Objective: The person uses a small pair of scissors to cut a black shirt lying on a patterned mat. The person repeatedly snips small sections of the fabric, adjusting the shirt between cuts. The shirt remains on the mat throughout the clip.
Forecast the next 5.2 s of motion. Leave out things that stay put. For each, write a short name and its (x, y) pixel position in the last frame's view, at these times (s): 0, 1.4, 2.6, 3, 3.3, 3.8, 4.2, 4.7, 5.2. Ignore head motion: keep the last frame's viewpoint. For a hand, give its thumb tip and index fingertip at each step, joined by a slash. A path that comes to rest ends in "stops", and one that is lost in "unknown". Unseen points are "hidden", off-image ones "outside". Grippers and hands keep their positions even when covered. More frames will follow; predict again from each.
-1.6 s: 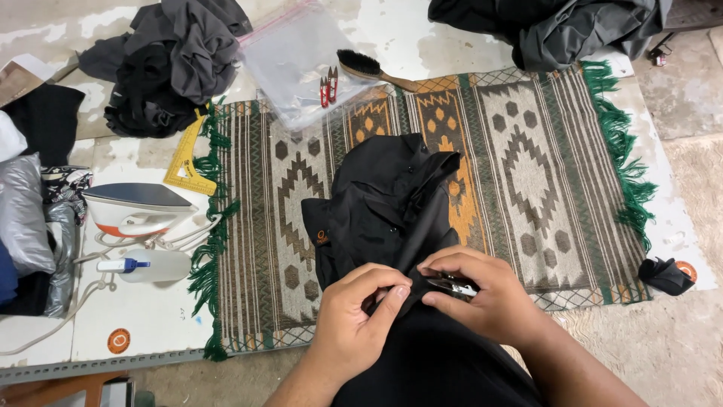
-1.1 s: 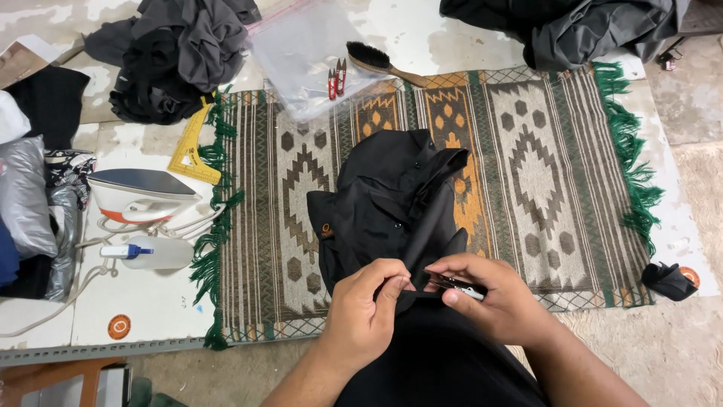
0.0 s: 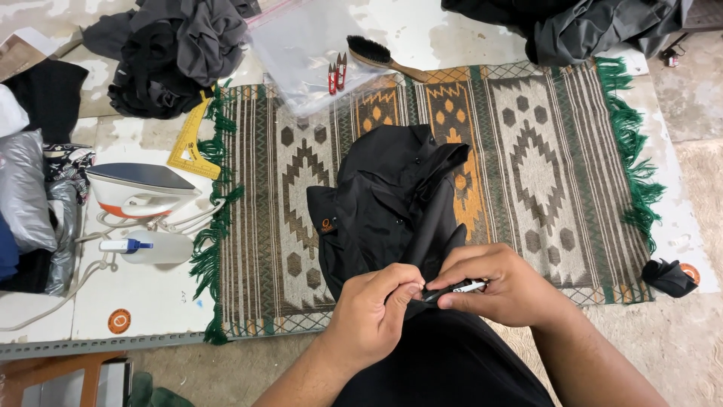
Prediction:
small black and silver thread scissors: (458, 288) (457, 293) (457, 280) (466, 271) (470, 265) (468, 262) (451, 268) (469, 251) (462, 246)
left hand: (414, 282)/(423, 285) (414, 281)/(422, 283) (421, 292)/(431, 284) (401, 273)/(407, 276) (382, 260)/(385, 264) (397, 267)/(401, 272) (405, 268)/(408, 266) (415, 282)/(409, 247) (408, 290)/(417, 248)
right hand: (438, 305)/(426, 289) (438, 311)/(426, 297) (434, 290)/(437, 290) (443, 280)/(446, 283) (448, 274)/(450, 275) (432, 284)/(433, 259) (416, 274)/(418, 274) (436, 258)/(437, 260) (429, 266)/(426, 253)

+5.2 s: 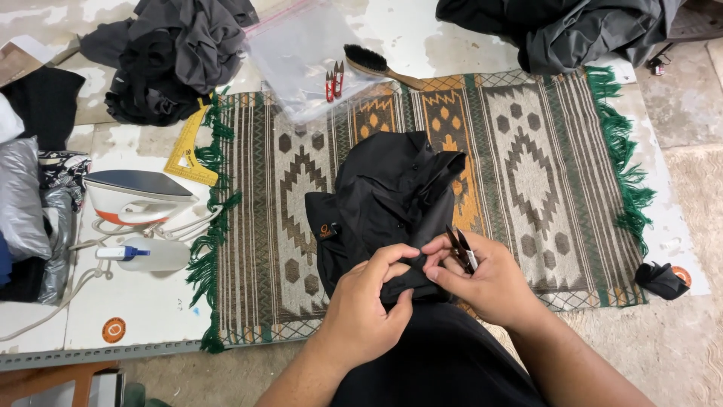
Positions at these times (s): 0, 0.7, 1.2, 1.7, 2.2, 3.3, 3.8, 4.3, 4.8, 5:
small black and silver thread scissors: (461, 250) (476, 251) (475, 254) (456, 263) (510, 290) (446, 261) (461, 243) (456, 233) (467, 276) (465, 278)
left hand: (409, 293)/(417, 252) (418, 292)/(421, 264) (422, 283)/(424, 282) (403, 269)/(404, 272) (396, 262)/(396, 268) (404, 269)/(405, 264) (418, 288)/(409, 287) (407, 285)/(425, 270) (410, 283)/(432, 270) (414, 278)/(433, 272)
right hand: (429, 270)/(425, 257) (439, 269)/(440, 271) (440, 270)/(433, 242) (431, 266)/(434, 270) (488, 300)/(497, 305) (409, 269)/(409, 266) (426, 253)/(427, 257) (462, 238)/(442, 236) (444, 291)/(435, 278) (442, 294)/(432, 280)

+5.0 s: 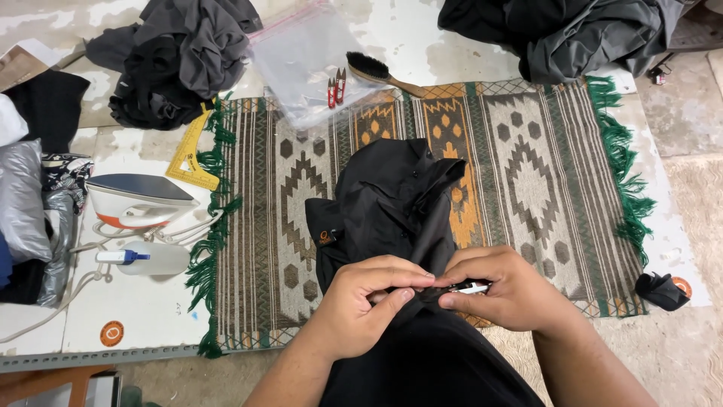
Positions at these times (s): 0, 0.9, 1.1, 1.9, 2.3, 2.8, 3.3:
black shirt: (391, 222) (389, 223) (389, 222) (391, 222) (392, 221) (393, 224) (409, 220)
small black and silver thread scissors: (463, 288) (457, 294) (457, 297) (461, 262) (472, 278) (458, 247) (465, 277)
left hand: (413, 288)/(432, 282) (424, 275)/(430, 277) (426, 274)/(432, 278) (428, 262)/(432, 248) (406, 243)/(402, 223) (423, 289)/(410, 280) (427, 268)/(433, 271)
right hand: (440, 304)/(431, 290) (434, 312)/(424, 295) (432, 316)/(421, 300) (430, 275)/(431, 272) (439, 323)/(445, 294) (437, 251)/(439, 258) (430, 289)/(445, 276)

